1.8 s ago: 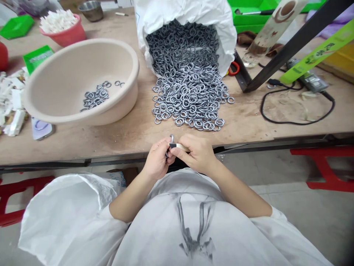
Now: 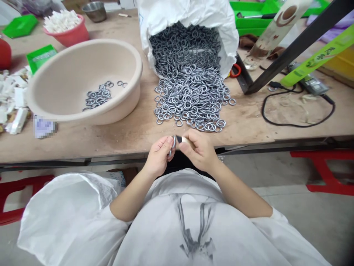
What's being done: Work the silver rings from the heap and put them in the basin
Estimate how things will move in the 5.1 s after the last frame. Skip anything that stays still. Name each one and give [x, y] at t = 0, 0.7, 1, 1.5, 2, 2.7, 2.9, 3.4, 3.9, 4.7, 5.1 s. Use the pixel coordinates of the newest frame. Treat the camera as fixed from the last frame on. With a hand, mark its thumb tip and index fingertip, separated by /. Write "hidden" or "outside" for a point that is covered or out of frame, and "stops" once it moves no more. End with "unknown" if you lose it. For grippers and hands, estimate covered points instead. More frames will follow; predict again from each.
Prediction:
small knife with cream handle: [183, 140] [178, 124] [186, 122] [189, 128] [187, 129] [193, 131] [189, 132] [185, 141] [181, 119] [183, 130] [177, 139]
silver ring: [174, 142] [167, 143] [158, 145] hidden hidden hidden hidden hidden hidden hidden hidden
silver ring: [179, 123] [178, 127] [178, 128] [180, 136] [181, 139] [182, 141] [182, 139] [180, 136] [170, 143] hidden hidden
bunch of silver rings: [170, 151] [162, 152] [156, 147] hidden hidden hidden hidden hidden hidden hidden hidden
left hand: [175, 137]/[173, 149] [168, 139]/[168, 146] [155, 135]/[162, 137] [166, 131]/[166, 133] [153, 119]/[152, 120] [187, 134]/[184, 146] [187, 133]/[182, 146] [183, 133]/[177, 144] [174, 139]/[171, 151] [174, 131]/[173, 144] [171, 130]/[168, 143]
right hand: [177, 141]/[181, 146] [175, 127]/[179, 125] [180, 125]/[182, 130] [181, 128]/[184, 134] [181, 132]/[184, 137] [183, 134]/[184, 132] [182, 135]/[183, 135] [181, 144]/[186, 150] [174, 120]/[178, 124] [171, 135]/[170, 138] [171, 140]/[176, 144]

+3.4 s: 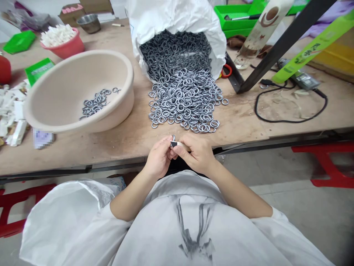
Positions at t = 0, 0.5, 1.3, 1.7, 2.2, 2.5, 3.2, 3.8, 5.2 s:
small knife with cream handle: [178, 144] [175, 122] [175, 134] [171, 142] [178, 121] [166, 114] [172, 135] [171, 144] [173, 134]
silver ring: [173, 139] [164, 147] hidden hidden hidden hidden hidden hidden hidden
silver ring: hidden hidden [166, 141] [161, 139] [165, 149] [157, 142] hidden hidden hidden
left hand: [175, 136]/[172, 147] [167, 143]/[165, 155] [167, 135]/[168, 148] [163, 134]/[162, 146] [165, 142]/[164, 155] [158, 139]/[161, 135] [165, 134]/[166, 142] [164, 134]/[162, 147] [161, 135]/[162, 144]
right hand: [174, 147]/[180, 153] [168, 123]/[173, 127] [163, 139]/[164, 142] [164, 144]/[171, 147] [170, 124]/[176, 132] [166, 118]/[168, 114] [166, 136]/[165, 139] [163, 145]/[172, 149] [165, 137]/[171, 144]

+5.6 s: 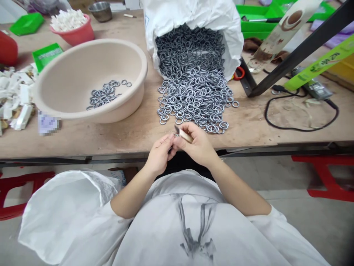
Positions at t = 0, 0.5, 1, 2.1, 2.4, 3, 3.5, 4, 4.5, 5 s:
small knife with cream handle: [184, 134] [179, 142] hidden [187, 126] [181, 142] [159, 119] [177, 125] [181, 132] [178, 143] [181, 122]
silver ring: [176, 136] [176, 136] [179, 146] hidden hidden hidden hidden hidden hidden hidden
silver ring: hidden hidden [192, 124] [176, 138] [175, 137] [147, 136] hidden hidden hidden hidden
silver ring: hidden hidden hidden [159, 118] [159, 118] [162, 126] [165, 132] [169, 134] [174, 136] [166, 137]
silver ring: hidden hidden hidden hidden hidden hidden [178, 119] [178, 119] [178, 119] [175, 127]
bunch of silver rings: hidden [169, 153] [169, 162] [172, 156] [170, 156] [146, 150] [162, 145] [174, 149] [171, 150] [163, 147]
left hand: [178, 135]/[176, 147] [177, 132]/[171, 150] [180, 140]/[171, 157] [178, 134]/[175, 147] [178, 133]/[173, 147] [150, 132]/[152, 139] [162, 126]/[167, 135] [177, 131]/[175, 142] [177, 131]/[172, 143] [169, 134]/[167, 144]
right hand: [172, 138]/[177, 138] [177, 144]/[189, 152] [189, 122]/[196, 137] [181, 130]/[180, 138] [175, 146]/[185, 152] [158, 124]/[160, 119] [166, 124]/[170, 132] [174, 135]/[174, 134] [173, 146]/[179, 148] [177, 124]/[180, 125]

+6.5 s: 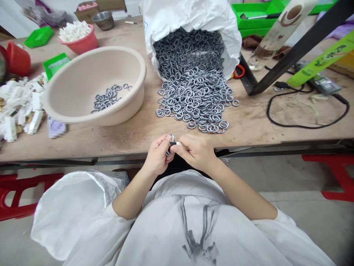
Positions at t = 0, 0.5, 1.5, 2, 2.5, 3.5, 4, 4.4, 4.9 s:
small knife with cream handle: [177, 143] [178, 115] [182, 147] [179, 146] [178, 120] [187, 135] [183, 141] [171, 126] [162, 114]
silver ring: [172, 139] [157, 140] hidden hidden hidden hidden hidden hidden hidden
silver ring: hidden hidden hidden hidden hidden hidden [179, 137] [177, 138] [163, 143]
bunch of silver rings: [168, 152] [155, 148] [170, 153] [168, 154] hidden hidden hidden hidden hidden
left hand: [177, 138]/[172, 148] [159, 136]/[160, 134] [178, 134]/[173, 145] [175, 134]/[172, 145] unknown
right hand: [175, 141]/[185, 148] [178, 118]/[180, 116] [174, 151]/[188, 154] [170, 149]/[184, 154] [177, 124]/[180, 121] [180, 141]/[182, 140] [181, 142]/[182, 148] unknown

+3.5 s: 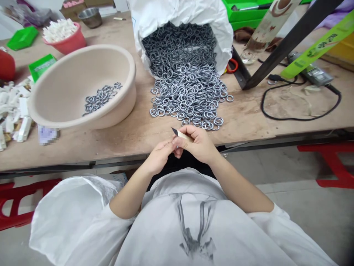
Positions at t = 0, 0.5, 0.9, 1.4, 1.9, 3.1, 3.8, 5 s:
small knife with cream handle: [181, 134] [177, 141] [165, 126] [156, 114] [170, 124] [174, 143] [161, 117] [167, 121]
silver ring: hidden [172, 137] [171, 138] [157, 143] [161, 138] hidden hidden hidden
silver ring: hidden hidden hidden hidden [161, 124] [166, 136] [145, 139] hidden
left hand: [179, 139]/[178, 153] [174, 137]/[169, 148] [175, 140]/[168, 149] [159, 140]/[163, 136] [161, 129]/[165, 132] [167, 133]/[167, 143] [146, 134]/[149, 133] [157, 143]/[158, 142]
right hand: [173, 141]/[176, 140] [174, 142]/[177, 148] unknown

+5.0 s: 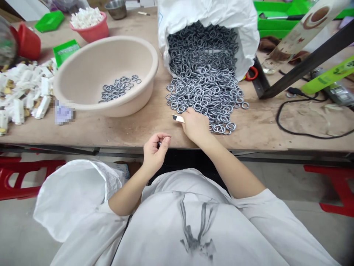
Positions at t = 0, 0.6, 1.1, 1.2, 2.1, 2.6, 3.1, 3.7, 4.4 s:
small knife with cream handle: [179, 118] [192, 129] [186, 140] [188, 127] [189, 129] [182, 142] [188, 119] [188, 124] [184, 143]
silver ring: hidden [182, 139] [179, 141] [183, 149] hidden hidden hidden hidden hidden
silver ring: hidden [190, 121] [190, 121] [190, 121] [178, 137] [174, 136] [171, 137] hidden hidden
left hand: [168, 138]/[169, 137] [183, 134]/[180, 146] [182, 138]/[176, 150] [182, 141]/[177, 154] [179, 132]/[176, 143] [175, 130]/[172, 141] [172, 131]/[170, 144] [176, 127]/[173, 132] [181, 132]/[175, 141]
right hand: [181, 120]/[181, 121] [183, 133]/[183, 135] [183, 138]/[192, 149] [185, 129]/[190, 139] [178, 132]/[181, 135] [174, 146]/[183, 150] [180, 121]/[186, 122] [179, 124]/[179, 132] [177, 145]/[185, 150]

